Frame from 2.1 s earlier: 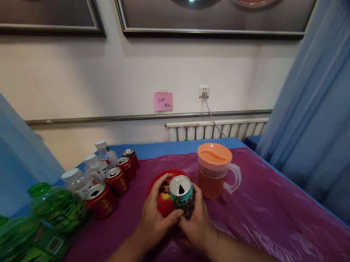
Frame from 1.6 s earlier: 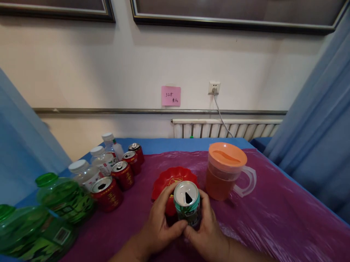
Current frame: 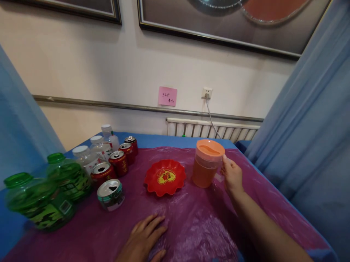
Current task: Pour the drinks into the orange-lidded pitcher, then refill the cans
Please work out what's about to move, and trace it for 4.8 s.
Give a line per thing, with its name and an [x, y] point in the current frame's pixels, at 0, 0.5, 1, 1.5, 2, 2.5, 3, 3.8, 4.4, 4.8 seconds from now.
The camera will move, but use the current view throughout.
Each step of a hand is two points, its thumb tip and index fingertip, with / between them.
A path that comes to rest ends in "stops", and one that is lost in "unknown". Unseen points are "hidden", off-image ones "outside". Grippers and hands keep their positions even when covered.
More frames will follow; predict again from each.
orange-lidded pitcher: [207, 164] [220, 164] stops
right hand: [225, 156]/[225, 168] [238, 157]/[240, 170] [246, 169]/[248, 162] [229, 143]/[206, 158] [218, 136]/[204, 153] [213, 136]/[201, 153] [208, 137]/[198, 154] [169, 176]/[168, 172] [185, 218]/[187, 225] [199, 206]/[201, 213]

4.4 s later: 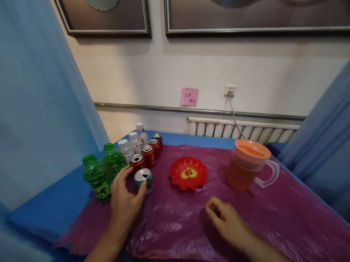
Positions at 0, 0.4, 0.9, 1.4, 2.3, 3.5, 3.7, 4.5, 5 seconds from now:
green drink can: [144, 180] [143, 181] [176, 157] [184, 161] [185, 164] [188, 167] stops
orange-lidded pitcher: [246, 165] [246, 165] [246, 165] [244, 163] [221, 148] [219, 166] [219, 167] [219, 170] [218, 171]
left hand: [145, 179]/[135, 168] [150, 184]/[138, 175] [181, 163]/[171, 151] [188, 166]/[181, 156] [189, 170]/[184, 159] [192, 175]/[186, 161] [193, 175]/[187, 160] stops
right hand: [207, 209]/[208, 216] [221, 201]/[223, 208] [265, 184]/[267, 181] [266, 165]/[264, 172] [243, 129]/[248, 141] [228, 144]/[233, 149] [226, 145]/[232, 150] [223, 149]/[229, 153] [223, 149]/[229, 153]

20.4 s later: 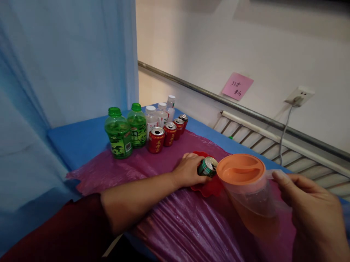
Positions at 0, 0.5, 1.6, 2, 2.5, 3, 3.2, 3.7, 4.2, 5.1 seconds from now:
orange-lidded pitcher: [249, 194] [249, 194] [249, 193] [248, 193] [248, 193] [247, 193] [246, 191] [249, 177] [252, 174] [258, 178]
left hand: [212, 181]/[208, 164] [211, 181]/[208, 164] [211, 181]/[208, 164] [211, 181]/[208, 164] [211, 182]/[208, 163] [211, 181]/[208, 164] [211, 181]/[208, 163] [210, 178]/[207, 157] [208, 176]/[208, 157] [205, 176]/[209, 158]
right hand: [270, 171]/[275, 180] [270, 172]/[275, 180] [270, 172]/[275, 180] [269, 172]/[274, 179] [270, 172]/[275, 181] [271, 172]/[275, 182] [272, 171]/[276, 182] [286, 164]/[288, 182] [295, 161]/[292, 179] [299, 173]/[292, 172]

